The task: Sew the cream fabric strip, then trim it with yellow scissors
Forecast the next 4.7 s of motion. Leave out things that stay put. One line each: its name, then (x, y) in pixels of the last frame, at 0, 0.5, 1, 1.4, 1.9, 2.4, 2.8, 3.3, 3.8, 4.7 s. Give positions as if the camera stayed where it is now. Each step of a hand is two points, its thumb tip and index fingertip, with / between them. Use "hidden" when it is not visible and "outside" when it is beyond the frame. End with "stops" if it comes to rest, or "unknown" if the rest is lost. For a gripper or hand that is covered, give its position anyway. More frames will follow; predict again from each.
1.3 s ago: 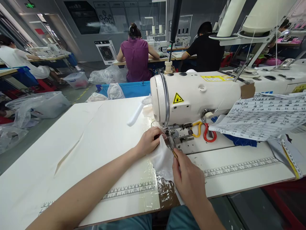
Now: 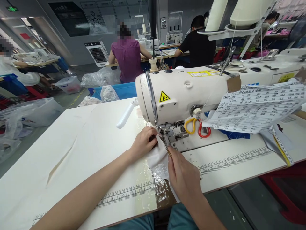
wooden-handled awl: (168, 150) (169, 149) (185, 198) (186, 198) (182, 186) (177, 180) (174, 173) (169, 165) (177, 175) (193, 176)
white fabric piece: (159, 158) (160, 159) (166, 185) (167, 187) (168, 185) (168, 179) (165, 173) (161, 161) (163, 161) (150, 132)
left hand: (157, 136)/(159, 138) (158, 138)/(161, 141) (160, 149)/(165, 143) (160, 154)/(167, 143) (161, 153)/(164, 141) (163, 159)/(166, 144) (162, 157)/(165, 144) (158, 147)/(161, 138) (163, 155)/(164, 144) (164, 160)/(165, 147)
right hand: (173, 157)/(168, 148) (174, 157)/(170, 148) (185, 204)/(182, 188) (186, 205)/(183, 191) (184, 193)/(179, 182) (182, 186)/(176, 177) (178, 179)/(173, 171) (171, 170)/(168, 164) (178, 181)/(175, 172) (189, 178)/(188, 173)

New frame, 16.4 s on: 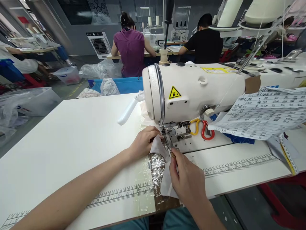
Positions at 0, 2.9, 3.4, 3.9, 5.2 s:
wooden-handled awl: (171, 154) hidden (191, 190) (183, 177) (151, 176)
white fabric piece: (164, 163) (174, 204) (171, 197) (169, 189) (146, 183)
left hand: (162, 137)/(162, 139) (157, 148)/(165, 140) (157, 144)/(165, 142) (157, 145)/(164, 142) (163, 142)/(161, 143)

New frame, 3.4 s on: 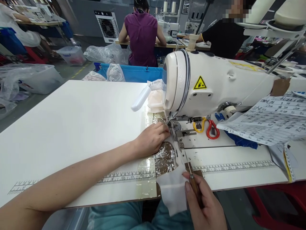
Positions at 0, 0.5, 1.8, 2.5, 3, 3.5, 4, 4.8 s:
wooden-handled awl: (193, 182) (187, 169) (162, 163) (177, 145) (177, 145) (176, 144) (176, 144) (193, 195)
white fabric piece: (173, 185) (172, 178) (151, 170) (165, 151) (164, 151) (165, 151) (166, 150) (172, 176)
left hand: (163, 136)/(171, 135) (163, 137)/(170, 135) (169, 134)/(166, 136) (168, 127)/(167, 131) (167, 127)/(166, 131) (167, 128)/(168, 129) (168, 128)/(167, 131) (166, 141)/(173, 136)
right hand: (187, 182)/(183, 174) (182, 170)/(178, 163) (163, 169)/(154, 155) (181, 150)/(177, 142) (182, 149)/(177, 141) (180, 149)/(176, 141) (179, 148)/(176, 141) (192, 197)/(185, 186)

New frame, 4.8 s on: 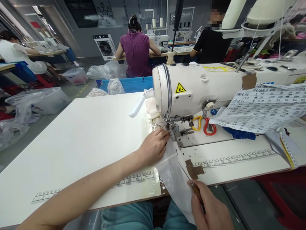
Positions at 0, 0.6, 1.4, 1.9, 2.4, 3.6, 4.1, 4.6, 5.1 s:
wooden-handled awl: (196, 190) (192, 179) (186, 169) (178, 160) (175, 160) (200, 169) (201, 170) (189, 164) (171, 157)
white fabric piece: (174, 174) (175, 171) (176, 168) (170, 159) (167, 156) (157, 125) (158, 126) (155, 122) (156, 121)
left hand: (166, 141)/(171, 136) (167, 146)/(172, 136) (169, 153)/(173, 139) (166, 145)/(169, 135) (166, 144)/(170, 135) (171, 152)/(172, 140) (171, 152)/(172, 140) (168, 145)/(168, 137) (165, 143)/(165, 140)
right hand: (194, 192)/(187, 182) (197, 184)/(188, 171) (192, 174)/(183, 164) (184, 163)/(176, 156) (180, 162)/(174, 156) (194, 171)/(192, 162) (196, 173)/(193, 161) (185, 163)/(183, 153) (167, 153)/(165, 148)

